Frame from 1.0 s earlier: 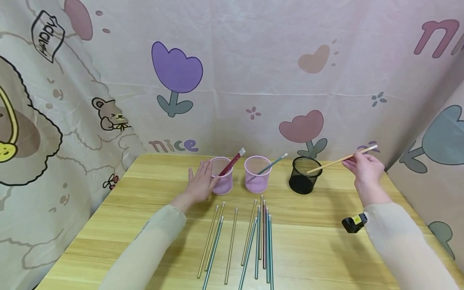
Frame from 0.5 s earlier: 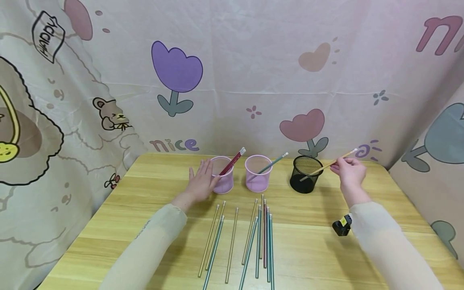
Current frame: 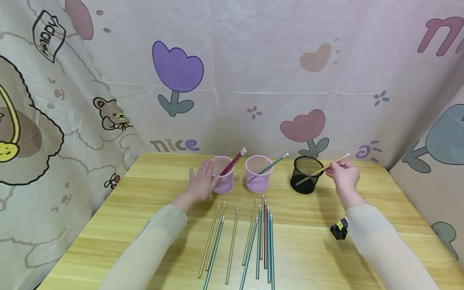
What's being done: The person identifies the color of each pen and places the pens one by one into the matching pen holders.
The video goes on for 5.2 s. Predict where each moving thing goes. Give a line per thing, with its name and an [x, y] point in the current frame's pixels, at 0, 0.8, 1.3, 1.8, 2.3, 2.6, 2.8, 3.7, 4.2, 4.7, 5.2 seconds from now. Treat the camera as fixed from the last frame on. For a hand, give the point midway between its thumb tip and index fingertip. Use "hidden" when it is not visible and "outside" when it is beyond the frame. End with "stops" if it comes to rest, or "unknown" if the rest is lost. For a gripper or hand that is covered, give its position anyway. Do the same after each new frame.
teal pencil: [273, 253] [273, 253] [273, 253] [273, 253] [273, 254] [285, 254] [286, 253] [294, 234] [294, 223] [295, 204] [301, 178]
right hand: [332, 165] [327, 168] [325, 179] [286, 215] [273, 235] [278, 236] [279, 236] [283, 218] [289, 206] [297, 189] [309, 170]

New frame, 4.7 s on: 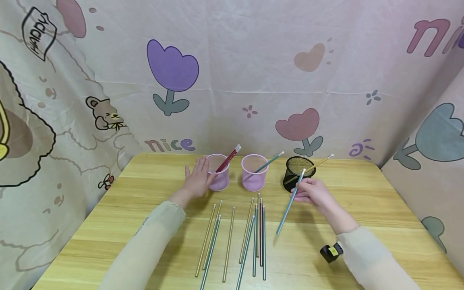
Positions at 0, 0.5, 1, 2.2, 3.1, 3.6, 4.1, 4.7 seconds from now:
teal pencil: [291, 202] [296, 176] [297, 158] [273, 161] [266, 165] stops
right hand: [293, 187] [304, 168] [306, 153] [279, 157] [273, 171] [270, 199] [263, 221] [265, 222]

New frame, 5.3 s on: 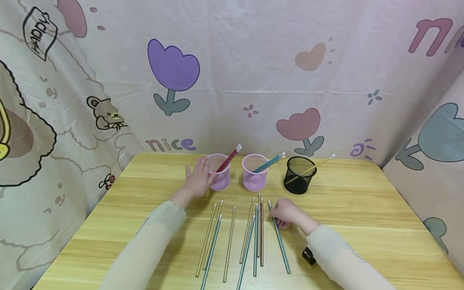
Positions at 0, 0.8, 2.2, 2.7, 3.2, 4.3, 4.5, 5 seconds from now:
teal pencil: [279, 237] [278, 220] [290, 177] [295, 159] [289, 157] [267, 164] [267, 164] hidden
right hand: [269, 221] [277, 204] [299, 169] [306, 155] [299, 152] [277, 160] [276, 164] [273, 188]

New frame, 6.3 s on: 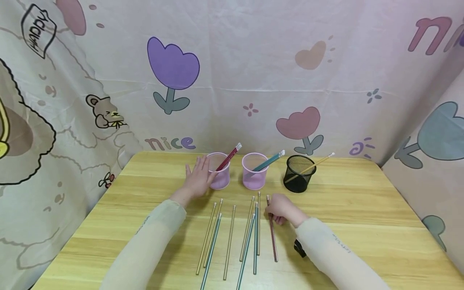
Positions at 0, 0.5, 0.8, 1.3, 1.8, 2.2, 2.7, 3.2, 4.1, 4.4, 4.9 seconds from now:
red pencil: [272, 228] [274, 224] [273, 222] [269, 203] [261, 173] [256, 150] [247, 150] [237, 154] [228, 162] stops
right hand: [266, 217] [267, 210] [266, 207] [270, 190] [265, 162] [261, 143] [254, 142] [241, 147] [241, 161] [249, 174] [259, 193]

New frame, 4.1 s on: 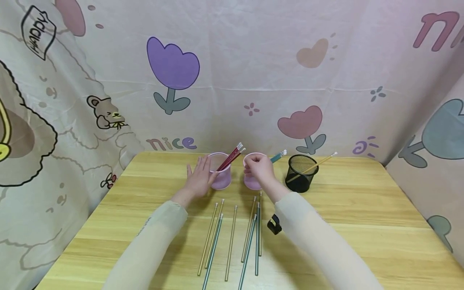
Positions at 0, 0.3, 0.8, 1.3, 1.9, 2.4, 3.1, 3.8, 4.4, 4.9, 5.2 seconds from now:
yellow pencil: [261, 224] [261, 224] [261, 224] [261, 224] [272, 224] [273, 219] [279, 216] [298, 207] [331, 177] [350, 159] [345, 158]
right hand: [242, 162] [250, 174] [260, 194] [260, 205] [264, 208] [266, 203] [273, 199] [297, 189] [340, 167] [364, 155] [358, 154]

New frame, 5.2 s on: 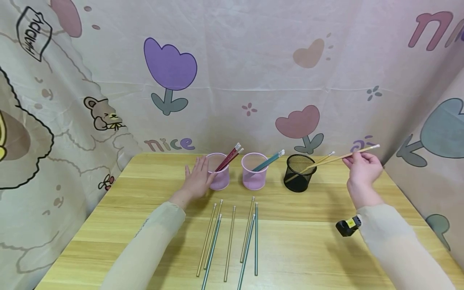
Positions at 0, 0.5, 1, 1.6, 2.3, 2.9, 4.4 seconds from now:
yellow pencil: [342, 157] [330, 159] [320, 164] [311, 167] stops
teal pencil: [257, 239] [257, 239] [257, 239] [257, 239] [257, 239] [257, 239] [269, 229]
right hand: [355, 153] [339, 156] [327, 160] [327, 162] [307, 179] [264, 215] [260, 211]

